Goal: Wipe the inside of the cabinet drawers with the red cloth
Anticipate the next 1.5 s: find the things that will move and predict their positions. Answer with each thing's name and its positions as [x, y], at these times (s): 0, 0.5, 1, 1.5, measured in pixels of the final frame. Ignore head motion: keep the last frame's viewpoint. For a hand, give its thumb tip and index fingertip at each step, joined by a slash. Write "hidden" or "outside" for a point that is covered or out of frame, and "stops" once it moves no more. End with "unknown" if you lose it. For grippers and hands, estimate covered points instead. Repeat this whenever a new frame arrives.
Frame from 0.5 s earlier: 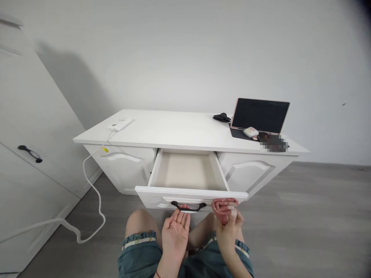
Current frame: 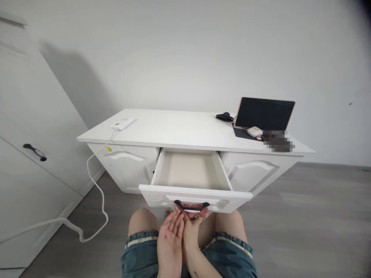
red patterned cloth: [191, 209] [173, 202] [233, 202] [258, 210]
white drawer with black handle: [193, 199] [193, 200] [191, 198] [192, 191]
left hand: [169, 220]/[173, 214] [159, 217]/[158, 214] [185, 206]/[185, 205] [186, 195]/[187, 196]
right hand: [183, 209]/[193, 209] [176, 199]/[173, 196] [233, 202]/[229, 193] [257, 207]/[256, 199]

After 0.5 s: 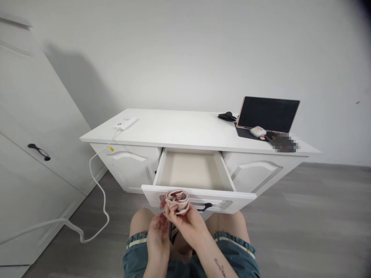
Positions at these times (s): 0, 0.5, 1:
red patterned cloth: [176, 202] [236, 203] [263, 212]
white drawer with black handle: [196, 201] [194, 199] [194, 192]
left hand: [162, 217]/[161, 214] [187, 206]/[188, 205] [189, 196]/[190, 197]
right hand: [178, 200]/[176, 196] [237, 204]/[233, 194] [261, 209]/[260, 200]

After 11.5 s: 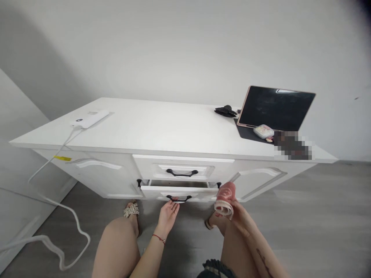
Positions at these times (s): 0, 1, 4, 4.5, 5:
red patterned cloth: [225, 199] [216, 250] outside outside [234, 268]
white drawer with black handle: [180, 194] [186, 201] stops
left hand: [173, 204]/[172, 199] [202, 248]/[201, 229] outside/[161, 260] [186, 236]/[181, 218] [180, 174]/[179, 176]
right hand: [228, 201]/[228, 199] [222, 248]/[215, 235] unknown

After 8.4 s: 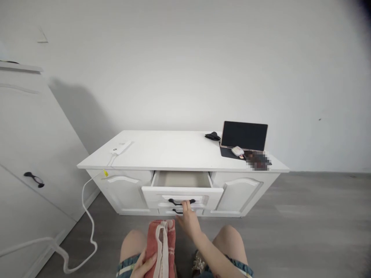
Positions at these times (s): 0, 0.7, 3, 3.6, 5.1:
red patterned cloth: [161, 249] [197, 190] [190, 181] [195, 206] [173, 207]
white drawer with black handle: [182, 198] [182, 225] stops
left hand: [156, 249]/[157, 239] [201, 188]/[202, 184] [192, 197]/[198, 185] [189, 224]/[203, 216] [163, 212]/[176, 209]
right hand: [180, 215]/[180, 205] [186, 251]/[180, 231] [184, 248]/[180, 233] [186, 247]/[180, 234] [183, 245]/[180, 235]

